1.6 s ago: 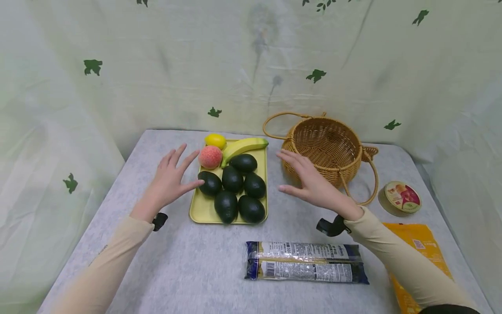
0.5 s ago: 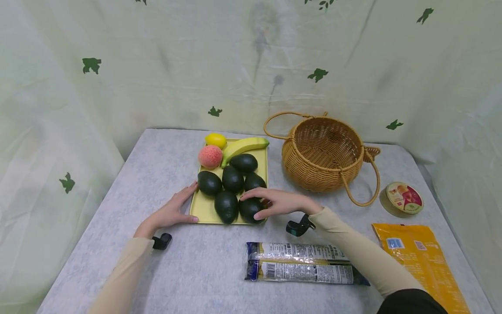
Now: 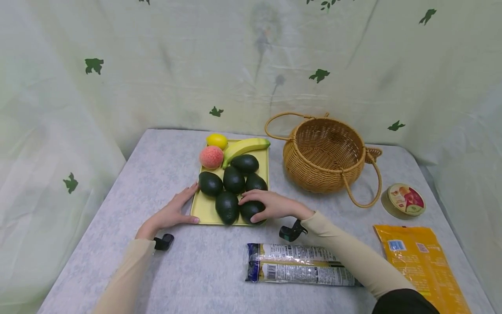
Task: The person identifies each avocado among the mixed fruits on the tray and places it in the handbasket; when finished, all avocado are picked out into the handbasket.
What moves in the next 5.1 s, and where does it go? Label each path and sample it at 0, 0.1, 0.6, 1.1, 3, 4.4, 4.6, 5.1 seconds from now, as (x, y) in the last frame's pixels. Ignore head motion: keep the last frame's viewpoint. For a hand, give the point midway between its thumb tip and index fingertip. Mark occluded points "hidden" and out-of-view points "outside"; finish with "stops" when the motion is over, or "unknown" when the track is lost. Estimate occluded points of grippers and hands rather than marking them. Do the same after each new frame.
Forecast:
dark green avocado: (252, 211) (253, 211) (267, 192) (308, 148) stops
dark green avocado: (227, 208) (227, 208) (227, 208) (227, 208) (227, 208) (227, 208) (227, 208) (242, 205)
right hand: (238, 211) (239, 212) (257, 187) (303, 143) (310, 143) (246, 188) (240, 197) (229, 208)

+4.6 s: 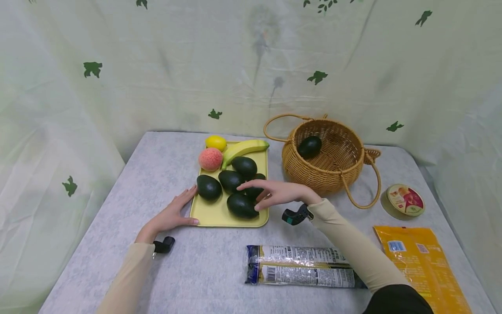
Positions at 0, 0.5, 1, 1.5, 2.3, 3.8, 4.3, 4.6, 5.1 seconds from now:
dark green avocado: (242, 206) (240, 207) (238, 210) (247, 196) (292, 154) (316, 146) (313, 152) (326, 161) (326, 161)
right hand: (239, 199) (228, 210) (226, 214) (237, 193) (286, 150) (308, 141) (302, 146) (305, 145) (305, 138)

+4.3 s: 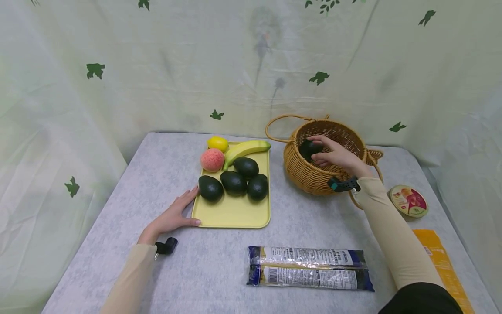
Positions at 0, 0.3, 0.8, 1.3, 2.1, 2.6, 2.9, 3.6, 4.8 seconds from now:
dark green avocado: (315, 153) (330, 163) stops
dark green avocado: (257, 188) (257, 188) (257, 188) (257, 188) (257, 188) (257, 188) (256, 189) (258, 184) (313, 147)
right hand: (304, 147) (306, 145) (307, 139) (278, 145) (252, 176) (247, 186) (242, 188) (245, 185) (306, 146)

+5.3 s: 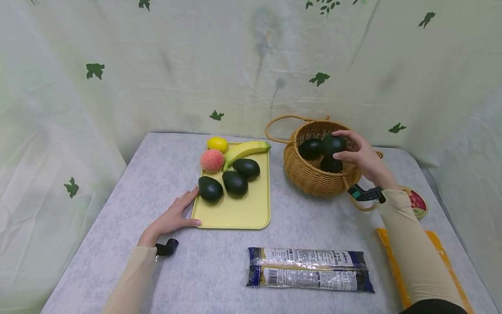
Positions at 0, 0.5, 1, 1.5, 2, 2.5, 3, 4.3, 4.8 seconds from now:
dark green avocado: (333, 147) (323, 154) hidden hidden hidden hidden hidden hidden hidden
dark green avocado: (246, 168) (246, 168) (246, 168) (246, 168) (246, 168) (246, 168) (246, 168) (252, 162) (262, 153)
right hand: (324, 143) (312, 152) (311, 147) (305, 142) (270, 146) (243, 151) (237, 160) (238, 161) (251, 149)

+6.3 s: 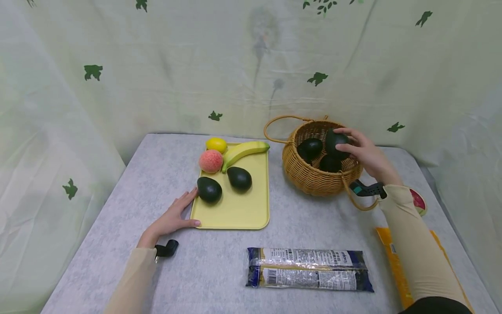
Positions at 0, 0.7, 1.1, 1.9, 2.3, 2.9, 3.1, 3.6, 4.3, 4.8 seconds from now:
dark green avocado: (337, 146) (334, 162) stops
dark green avocado: (239, 179) (239, 179) (239, 179) (239, 179) (239, 179) (239, 179) (238, 179) (239, 180) (241, 170) (254, 152)
right hand: (328, 138) (317, 148) (312, 142) (259, 154) (243, 162) (232, 172) (229, 175) (224, 181) (226, 169) (242, 150)

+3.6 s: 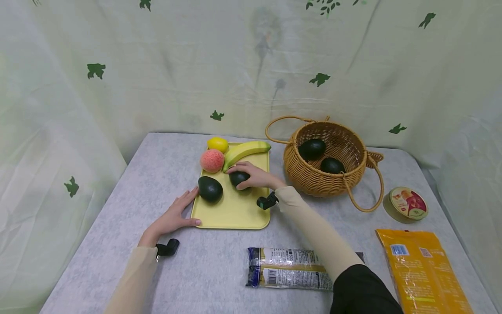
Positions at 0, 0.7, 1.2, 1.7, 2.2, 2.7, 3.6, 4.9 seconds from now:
dark green avocado: (240, 180) (243, 170) (255, 152) (289, 138) (328, 139) (336, 146) (318, 160) (318, 160)
right hand: (225, 180) (228, 169) (243, 150) (278, 134) (318, 132) (323, 140) (310, 142) (215, 177)

